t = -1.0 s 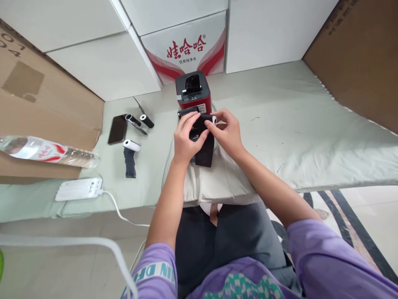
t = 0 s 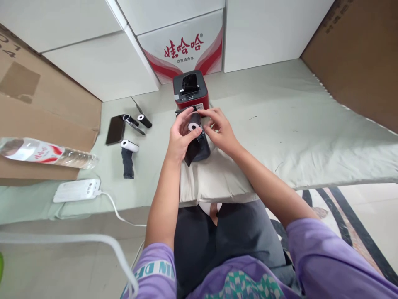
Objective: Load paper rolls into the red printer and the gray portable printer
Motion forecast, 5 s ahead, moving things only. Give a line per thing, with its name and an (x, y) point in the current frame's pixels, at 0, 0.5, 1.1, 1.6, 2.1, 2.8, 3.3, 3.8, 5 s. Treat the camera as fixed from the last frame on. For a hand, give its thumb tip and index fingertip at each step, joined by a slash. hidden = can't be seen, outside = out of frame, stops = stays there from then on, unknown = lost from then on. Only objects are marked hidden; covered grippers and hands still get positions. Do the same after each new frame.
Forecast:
small paper roll with dark tail: (195, 124) (195, 126) (192, 123) (192, 128) (193, 133) (196, 136) (195, 136) hidden hidden
left hand: (202, 130)/(195, 107) (193, 130)/(193, 111) (189, 126)/(186, 118) (186, 130)/(185, 128) (187, 137)/(188, 131) (190, 135)/(190, 132) (177, 120)/(182, 122) (192, 135)/(191, 124) (183, 130)/(185, 124)
right hand: (201, 125)/(196, 114) (198, 130)/(191, 123) (198, 129)/(192, 118) (198, 128)/(195, 126) (198, 135)/(193, 130) (202, 123)/(200, 117) (200, 121)/(196, 113) (198, 133)/(194, 124) (197, 143)/(198, 132)

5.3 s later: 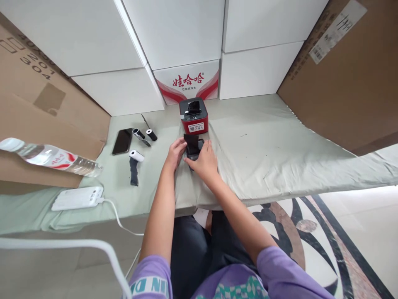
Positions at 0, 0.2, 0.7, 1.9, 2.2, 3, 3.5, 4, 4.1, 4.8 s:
red printer: (194, 116) (194, 116) (194, 116) (194, 117) (193, 120) (198, 133) stops
gray portable printer: (195, 149) (196, 151) (232, 114) (232, 119) stops
left hand: (187, 143)/(188, 139) (187, 144)/(189, 139) (189, 143)/(191, 140) (186, 126)/(183, 126) (179, 123)/(180, 124) (178, 131)/(179, 143) (187, 134)/(186, 124) (188, 134)/(182, 121) (187, 133)/(184, 122) (186, 132)/(190, 125)

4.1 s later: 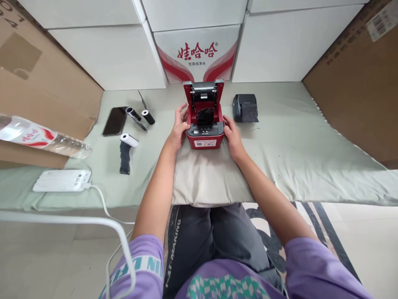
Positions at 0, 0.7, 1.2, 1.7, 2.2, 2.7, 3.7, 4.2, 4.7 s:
thin black paper roll: hidden hidden hidden hidden (204, 112) (142, 104) (156, 114) stops
black paper roll: (148, 117) (148, 117) (148, 117) (148, 117) (148, 117) (146, 116) (143, 113) (137, 62) (176, 74)
left hand: (191, 119)/(187, 105) (189, 118)/(194, 110) (191, 114)/(197, 113) (196, 121)/(200, 121) (201, 117)/(201, 110) (149, 103)/(146, 98) (158, 117)/(145, 114) (133, 70)/(130, 48) (187, 63)/(177, 71)

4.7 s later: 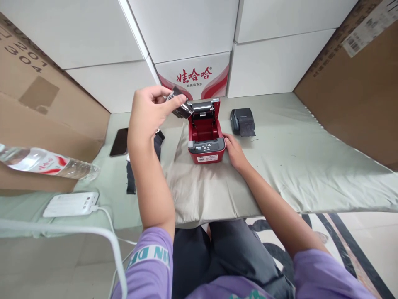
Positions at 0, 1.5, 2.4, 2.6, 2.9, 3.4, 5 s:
black paper roll: (177, 103) (208, 133) (206, 135) (206, 133) (205, 136) (206, 138) hidden
left hand: (186, 94)/(178, 99) (208, 132)/(211, 131) (209, 135)/(209, 133) (208, 130)/(209, 129) (205, 135)/(210, 134) (204, 106)/(204, 105) unknown

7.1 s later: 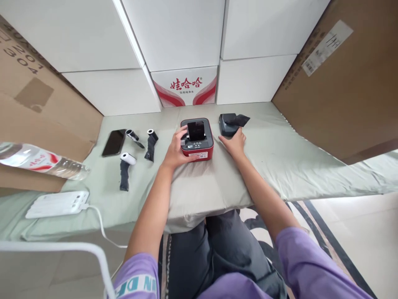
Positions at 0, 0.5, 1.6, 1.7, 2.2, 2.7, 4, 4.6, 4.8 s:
gray portable printer: (229, 125) (228, 123) (221, 125) (221, 125) (220, 127) (230, 151) stops
left hand: (201, 158)/(189, 131) (198, 153)/(187, 135) (198, 150)/(185, 132) (198, 150)/(185, 132) (198, 149)/(185, 134) (227, 170)/(227, 170) (226, 174)/(218, 169) (222, 173)/(216, 168) (222, 173)/(218, 165)
right hand: (221, 136)/(239, 125) (221, 132)/(234, 121) (216, 131)/(222, 124) (216, 131)/(222, 125) (216, 133)/(222, 125) (225, 165)/(238, 143) stops

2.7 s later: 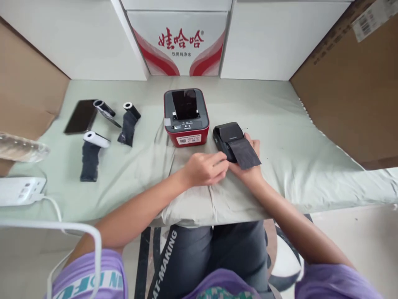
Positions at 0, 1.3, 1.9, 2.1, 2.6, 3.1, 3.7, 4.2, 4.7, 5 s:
left hand: (223, 167)/(223, 166) (221, 169)/(213, 162) (217, 168)/(211, 161) (216, 167)/(213, 158) (219, 164)/(216, 161) stops

